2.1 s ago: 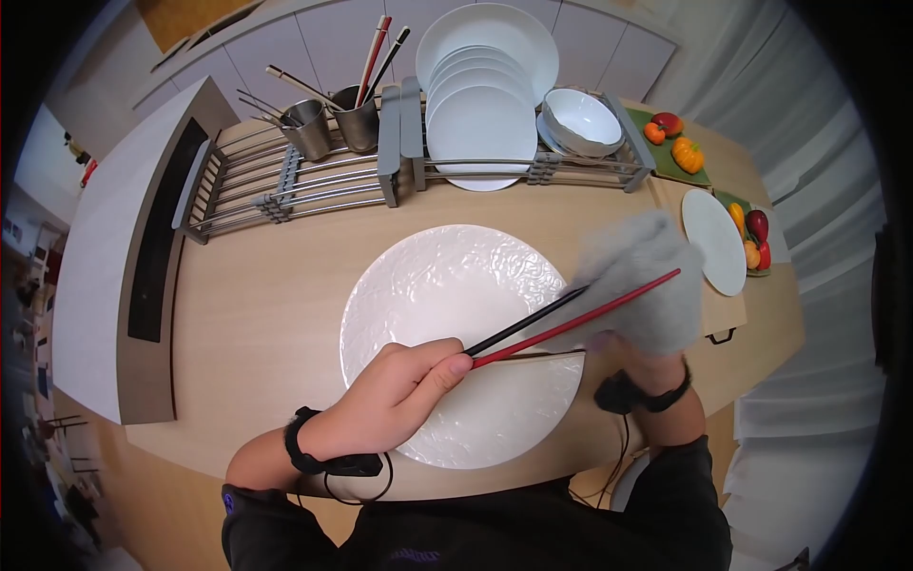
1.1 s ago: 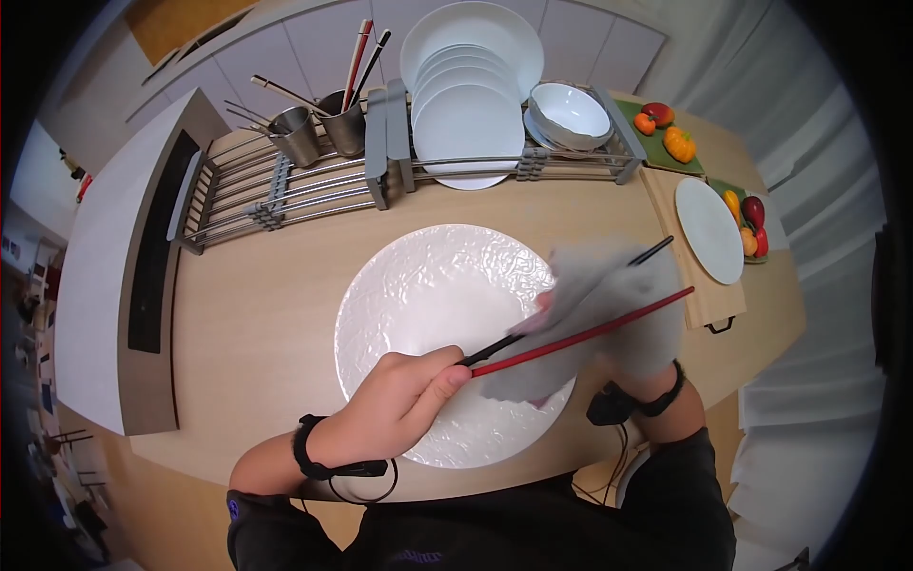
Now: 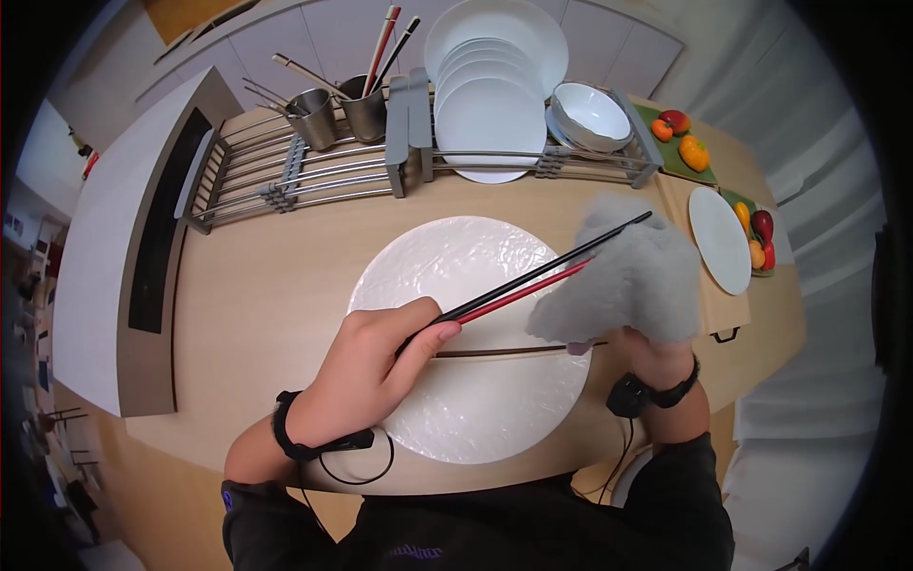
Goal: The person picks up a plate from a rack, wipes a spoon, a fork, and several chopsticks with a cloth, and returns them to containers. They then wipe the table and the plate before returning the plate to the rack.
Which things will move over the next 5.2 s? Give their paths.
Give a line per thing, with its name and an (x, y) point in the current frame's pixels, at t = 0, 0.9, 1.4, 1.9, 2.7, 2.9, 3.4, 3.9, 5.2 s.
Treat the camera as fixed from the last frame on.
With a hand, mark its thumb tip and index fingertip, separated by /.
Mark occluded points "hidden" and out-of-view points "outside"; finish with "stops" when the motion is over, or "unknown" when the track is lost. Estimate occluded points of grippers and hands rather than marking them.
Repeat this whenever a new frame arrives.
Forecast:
gray cloth: (628, 278) (629, 282) (618, 244) (697, 214) (701, 234) (626, 226) (675, 270) (561, 334) (661, 229)
red and black chopstick pair: (525, 283) (553, 316) (531, 246) (519, 242) (527, 239) (574, 295) (550, 329) (570, 338) (522, 256)
left hand: (453, 329)/(425, 346) (476, 340)/(445, 397) (457, 309)/(466, 361) (442, 314)/(436, 350) (425, 310)/(417, 347) (451, 341)/(436, 386) (460, 351)/(435, 389) (478, 362)/(457, 403) (439, 308)/(426, 348)
right hand: (643, 284)/(624, 223) (651, 253)/(612, 233) (653, 275)/(626, 217) (724, 211)/(714, 178) (732, 216)/(707, 180) (632, 264)/(623, 219) (707, 254)/(674, 212) (561, 304)/(529, 284) (682, 216)/(649, 190)

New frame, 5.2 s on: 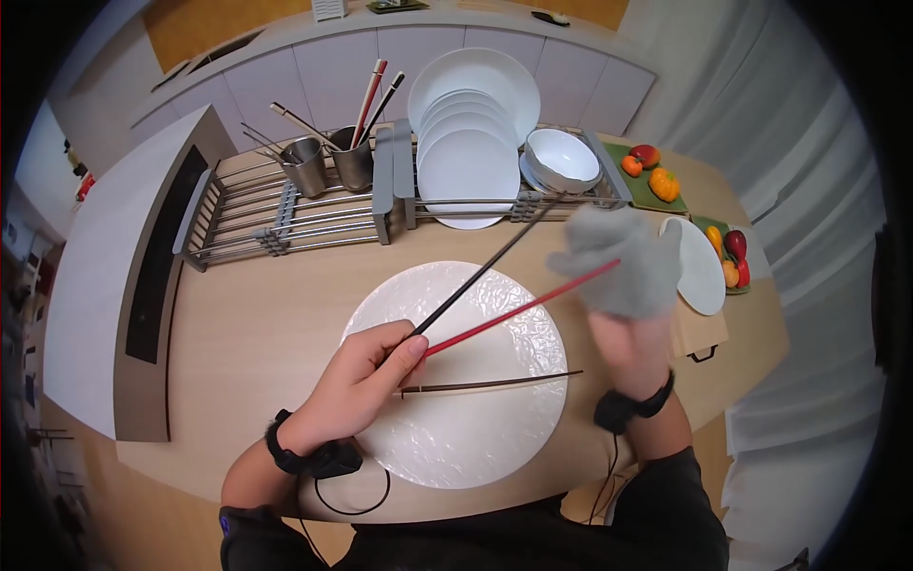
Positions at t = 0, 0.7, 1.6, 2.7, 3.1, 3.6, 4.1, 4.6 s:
gray cloth: (622, 261) (628, 266) (635, 265) (634, 315) (633, 315) (621, 313) stops
red and black chopstick pair: (494, 294) (464, 275) (488, 297) (331, 123) (340, 123) (365, 125) (359, 119) (353, 107)
left hand: (422, 341)/(412, 377) (394, 332)/(383, 351) (416, 343)/(403, 363) (310, 119)/(290, 118) (322, 107)/(316, 105) (368, 83)/(375, 81) (365, 71)/(372, 63) (353, 84)/(352, 65)
right hand: (641, 247)/(609, 227) (664, 256)/(643, 228) (661, 243)/(628, 224) (639, 295)/(625, 309) (632, 298)/(625, 316) (625, 293)/(612, 309) (623, 290)/(604, 299) (621, 289)/(604, 298)

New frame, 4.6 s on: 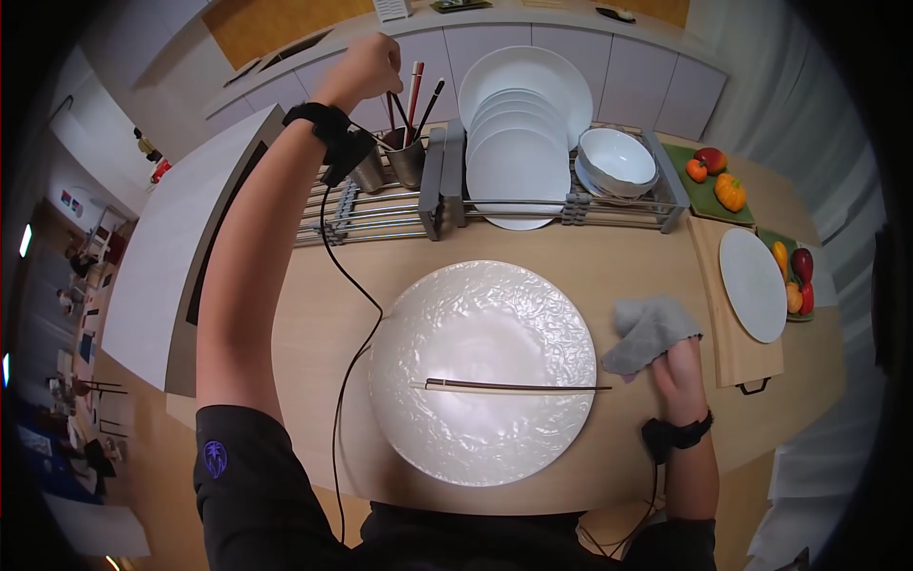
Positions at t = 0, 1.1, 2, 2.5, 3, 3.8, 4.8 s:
gray cloth: (652, 331) (662, 316) (603, 353) (630, 339) (592, 360) (615, 345) (667, 309)
red and black chopstick pair: (395, 110) (427, 109) stops
cream and brown chopstick pair: (509, 388) (509, 388) (577, 347) (563, 346) (567, 342) (561, 335) (546, 320)
left hand: (394, 89)/(391, 70) (494, 361)/(503, 332) (515, 381)/(522, 397) (506, 376)/(491, 400) (505, 374)/(486, 398) (498, 365)/(486, 379) (480, 354)/(460, 374)
right hand: (661, 304)/(642, 311) (685, 301)/(657, 294) (572, 356)/(579, 323) (651, 317)/(640, 303) (607, 333)/(581, 332) (637, 326)/(618, 318) (683, 307)/(661, 285)

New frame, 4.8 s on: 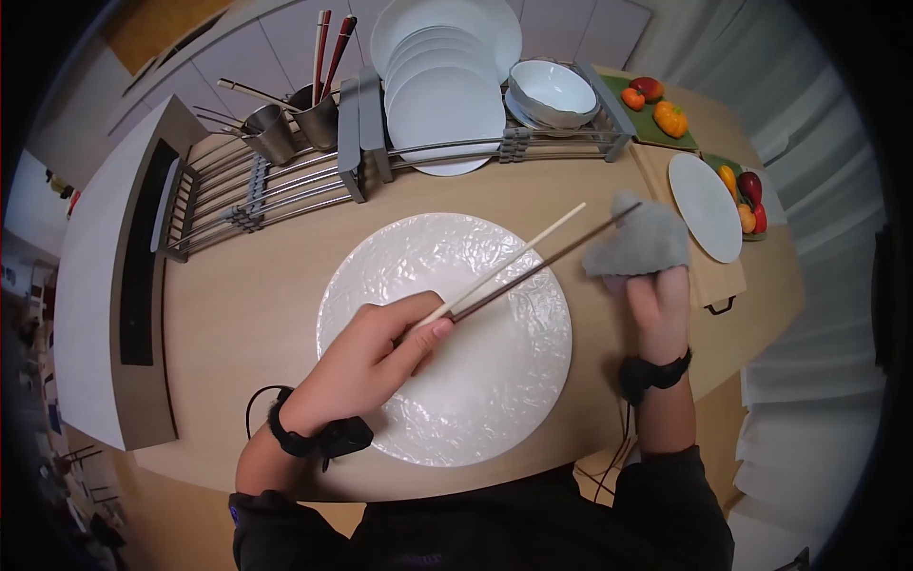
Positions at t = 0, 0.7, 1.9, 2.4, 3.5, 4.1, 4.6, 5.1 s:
gray cloth: (639, 241) (555, 337) (633, 277) (610, 315) (634, 236) (657, 236) (673, 205) (666, 200)
cream and brown chopstick pair: (514, 271) (570, 355) (567, 344) (572, 339) (437, 187) (357, 149) (338, 141) (222, 134)
left hand: (450, 327)/(430, 354) (514, 376)/(501, 411) (500, 371)/(489, 410) (503, 370)/(496, 410) (425, 301)/(444, 294) (340, 255)/(351, 255) (323, 227)/(323, 261) (187, 191)/(183, 191)
right hand: (656, 238)/(629, 216) (535, 352)/(521, 321) (670, 238)/(638, 221) (619, 309)/(595, 262) (652, 223)/(631, 193) (664, 228)/(668, 206) (701, 226)/(697, 208) (707, 223)/(695, 192)

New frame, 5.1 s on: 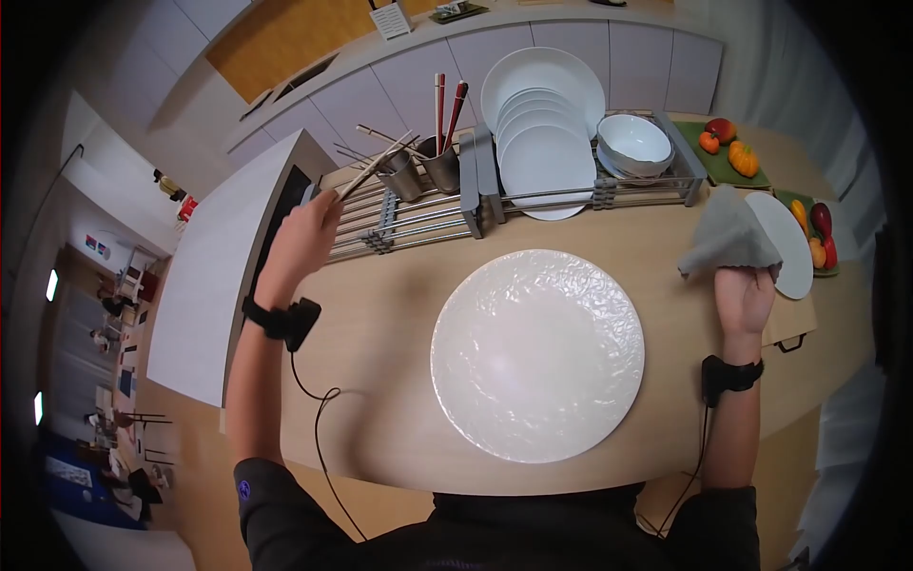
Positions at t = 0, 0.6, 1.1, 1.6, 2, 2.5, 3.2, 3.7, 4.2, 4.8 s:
gray cloth: (729, 236) (710, 278) (704, 280) (695, 286) (703, 275) (705, 274) (701, 281) stops
cream and brown chopstick pair: (369, 170) (408, 144) (434, 133) (443, 133) (442, 125) (442, 125) (462, 97) (456, 110) stops
cream and black chopstick pair: (391, 141) (391, 141) (391, 141) (391, 141) (391, 141) (391, 141) (391, 141) (396, 122) stops
left hand: (340, 208)/(334, 208) (370, 131)/(370, 135) (421, 109)/(423, 111) (448, 100)/(450, 91) (465, 93)/(434, 73) (426, 183)/(407, 176) (458, 118)/(454, 117) (450, 152)/(440, 143) (442, 159)/(440, 151) (428, 170)/(431, 165)
right hand: (764, 253)/(754, 225) (728, 256)/(705, 242) (713, 253)/(695, 256) (697, 263)/(681, 265) (717, 253)/(697, 239) (731, 260)/(706, 240) (719, 256)/(698, 244) stops

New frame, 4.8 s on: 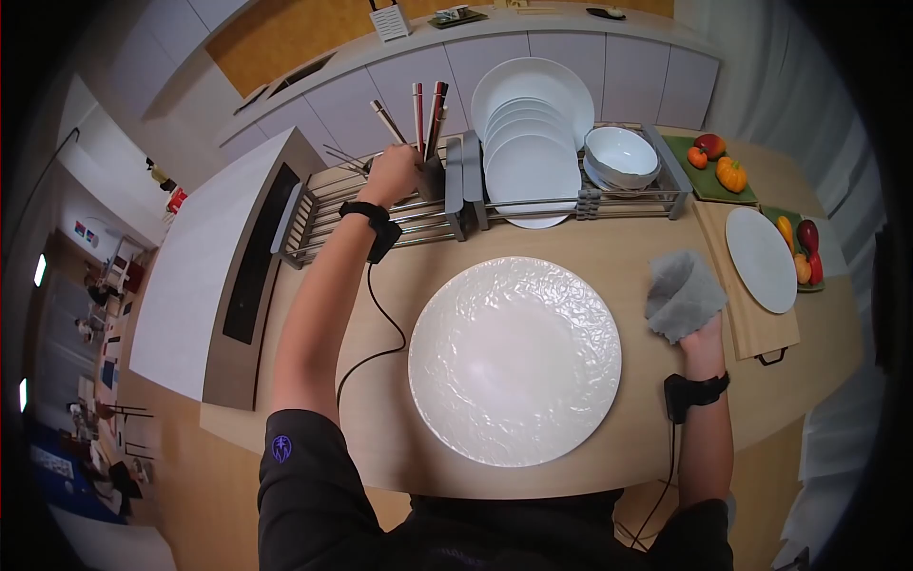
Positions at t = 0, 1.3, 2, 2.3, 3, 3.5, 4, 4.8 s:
cream and black chopstick pair: (391, 124) (413, 118) (430, 117) stops
left hand: (415, 174)/(418, 169) (417, 173)/(410, 170) (414, 172)/(411, 167) (412, 174)/(410, 169) (416, 171)/(412, 169) (429, 169)/(417, 163) (423, 169)/(412, 159) (406, 219)/(398, 211)

